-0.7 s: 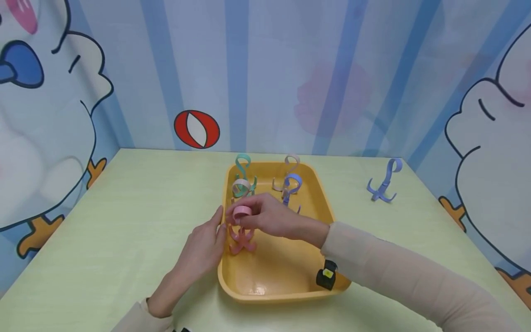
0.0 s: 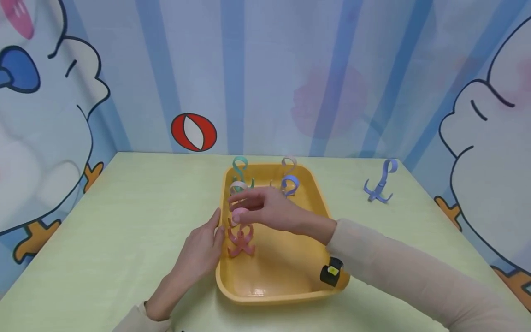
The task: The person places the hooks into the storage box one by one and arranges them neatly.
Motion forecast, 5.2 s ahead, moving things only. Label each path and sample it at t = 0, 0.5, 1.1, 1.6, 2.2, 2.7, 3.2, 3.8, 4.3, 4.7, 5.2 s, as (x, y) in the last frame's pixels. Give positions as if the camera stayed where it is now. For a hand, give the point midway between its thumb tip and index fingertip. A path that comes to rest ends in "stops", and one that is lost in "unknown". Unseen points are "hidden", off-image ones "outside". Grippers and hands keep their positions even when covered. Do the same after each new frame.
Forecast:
right hand: (234, 207) (254, 194) (291, 183) (319, 175) (347, 171) (371, 168) (382, 170) (388, 170) (386, 169) (383, 169) (379, 166)

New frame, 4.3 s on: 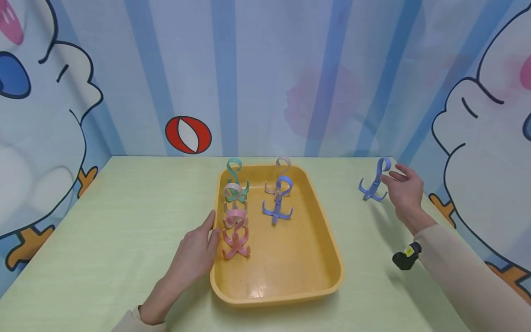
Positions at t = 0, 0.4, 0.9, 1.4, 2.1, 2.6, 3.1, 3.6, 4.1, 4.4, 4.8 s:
blue plastic hook: (377, 181) (377, 181) (376, 180) (376, 180) (372, 180) (366, 178) (361, 180) (357, 179) (352, 179) (348, 179) (344, 181)
right hand: (381, 168) (377, 167) (374, 165) (370, 163) (365, 162) (358, 160) (353, 161) (347, 161) (342, 159) (338, 160) (334, 162)

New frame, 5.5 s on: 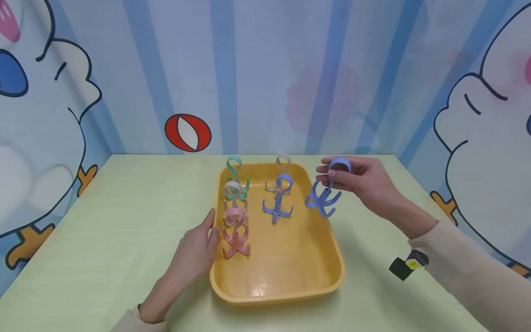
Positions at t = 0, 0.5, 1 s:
blue plastic hook: (328, 189) (315, 198) (302, 217)
right hand: (318, 169) (306, 180) (292, 201)

